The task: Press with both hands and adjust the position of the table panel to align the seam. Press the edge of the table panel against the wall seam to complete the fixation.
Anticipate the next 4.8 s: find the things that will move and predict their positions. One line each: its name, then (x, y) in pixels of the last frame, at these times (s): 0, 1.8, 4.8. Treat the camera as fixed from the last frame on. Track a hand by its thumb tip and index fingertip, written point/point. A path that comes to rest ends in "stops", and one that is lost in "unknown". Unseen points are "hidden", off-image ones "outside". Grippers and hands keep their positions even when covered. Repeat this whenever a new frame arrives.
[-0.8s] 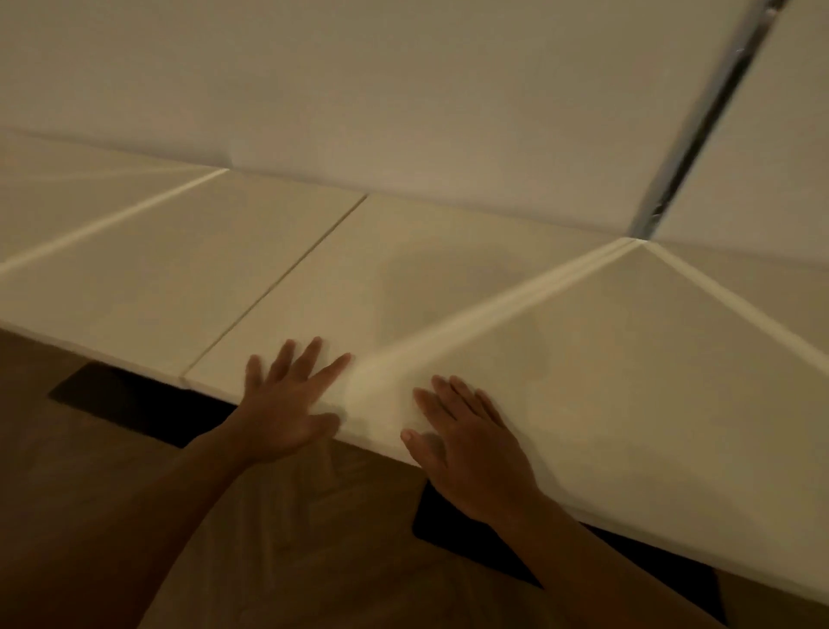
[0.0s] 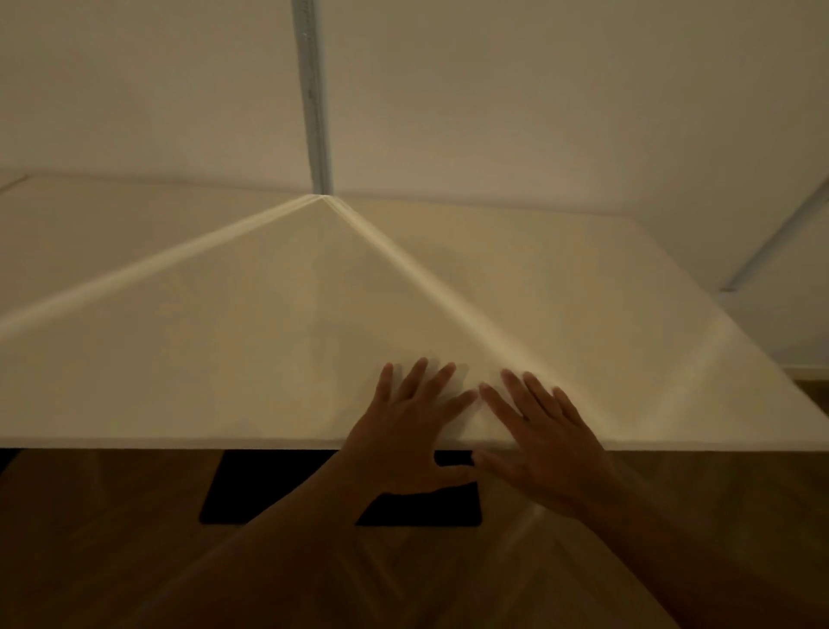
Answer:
white rectangular table panel: (330, 296) (333, 292) (369, 266)
left hand: (477, 468)/(477, 384) (543, 415)/(514, 377) unknown
right hand: (478, 450)/(487, 381) (538, 410)/(532, 371) unknown

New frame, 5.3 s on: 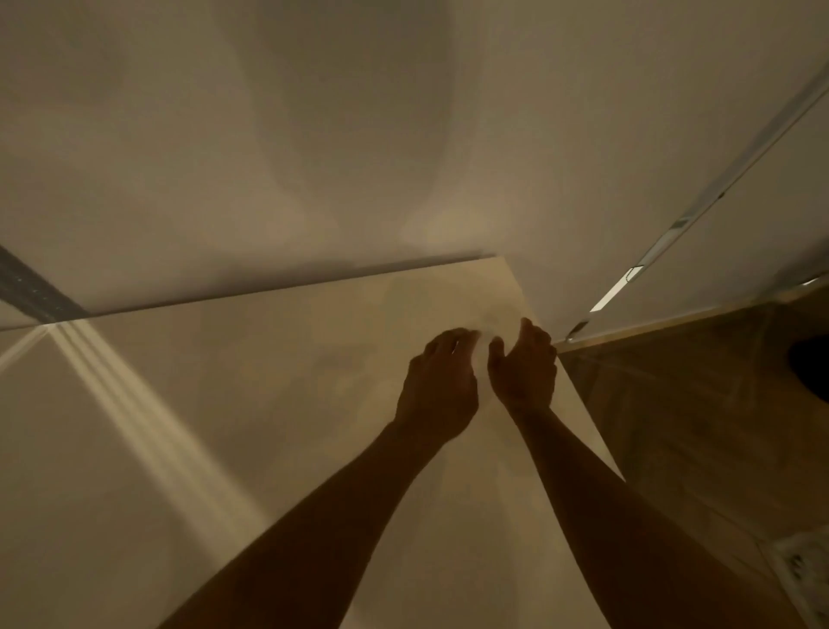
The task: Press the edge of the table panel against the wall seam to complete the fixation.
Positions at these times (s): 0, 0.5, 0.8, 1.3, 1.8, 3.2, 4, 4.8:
white rectangular table panel: (129, 493) (257, 402) (283, 374) (303, 349) (281, 362) outside outside outside
left hand: (465, 363)/(475, 321) (538, 327)/(540, 318) (543, 331)/(534, 329) (536, 320)/(531, 322) (522, 325)/(533, 315) outside outside outside
right hand: (496, 336)/(524, 322) (536, 346)/(542, 354) (531, 352)/(540, 358) (525, 338)/(533, 343) (516, 341)/(538, 338) outside outside outside

